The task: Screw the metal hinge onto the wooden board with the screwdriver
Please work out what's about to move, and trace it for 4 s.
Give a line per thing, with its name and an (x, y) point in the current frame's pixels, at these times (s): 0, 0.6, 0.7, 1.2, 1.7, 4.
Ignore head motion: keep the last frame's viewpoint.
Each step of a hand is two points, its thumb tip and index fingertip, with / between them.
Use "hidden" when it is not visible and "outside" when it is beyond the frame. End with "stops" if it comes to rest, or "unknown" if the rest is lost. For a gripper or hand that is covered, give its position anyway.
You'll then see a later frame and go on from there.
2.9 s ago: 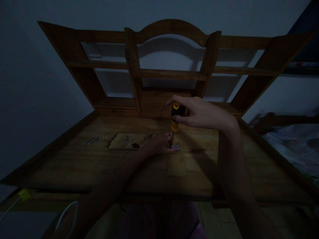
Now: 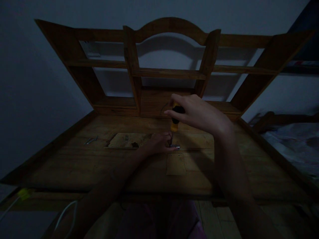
right hand: (170, 114)/(170, 108) (170, 115)/(166, 108) (172, 117)/(164, 108) (170, 116)/(164, 107) (169, 112)/(164, 107) (165, 113)/(170, 114)

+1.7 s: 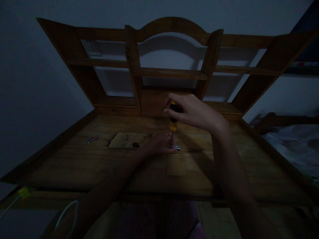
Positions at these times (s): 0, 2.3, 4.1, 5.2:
right hand: (170, 112)/(165, 107) (166, 113)/(171, 114) (180, 121)/(171, 116) (173, 123)/(173, 115)

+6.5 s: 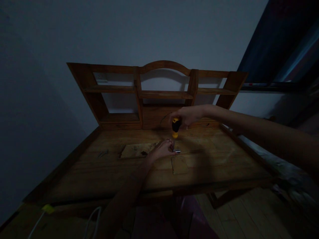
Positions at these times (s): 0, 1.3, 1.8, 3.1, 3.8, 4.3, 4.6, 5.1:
left hand: (177, 153)/(173, 149) (171, 155)/(171, 142) stops
right hand: (178, 133)/(171, 125) (176, 131)/(171, 124) (173, 121)/(173, 118) (170, 123)/(173, 120) stops

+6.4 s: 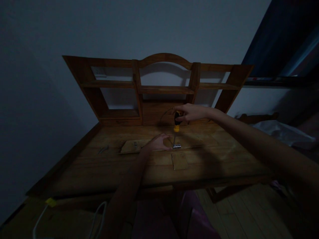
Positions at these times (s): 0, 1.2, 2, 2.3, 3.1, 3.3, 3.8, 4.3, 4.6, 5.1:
left hand: (171, 150)/(172, 137) (172, 149)/(172, 136) (172, 149)/(171, 137) (172, 150)/(171, 137) (171, 150)/(172, 137) (172, 150)/(172, 137) (172, 149)/(172, 137) (172, 151)/(173, 140) (174, 149)/(174, 143) (174, 148)/(174, 144)

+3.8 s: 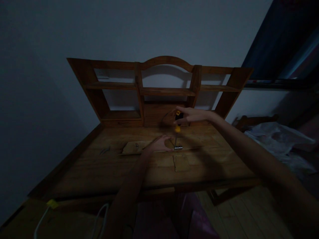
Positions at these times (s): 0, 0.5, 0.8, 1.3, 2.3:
yellow and black screwdriver: (177, 127) (177, 127) (178, 128) (178, 127) (210, 62)
left hand: (173, 151)/(174, 138) (174, 153)/(174, 141) (176, 150)/(176, 145) (176, 150)/(176, 145) (176, 143)/(176, 144)
right hand: (175, 123)/(174, 115) (174, 122)/(172, 114) (173, 120)/(177, 117) (174, 123)/(178, 118) (224, 60)/(219, 60)

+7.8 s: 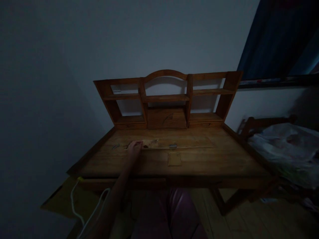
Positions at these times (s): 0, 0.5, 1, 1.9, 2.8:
yellow and black screwdriver: hidden (216, 158) (205, 159) (204, 159) (202, 158)
left hand: (142, 143)/(142, 142) (115, 148)/(116, 148) (116, 149)/(117, 147) unknown

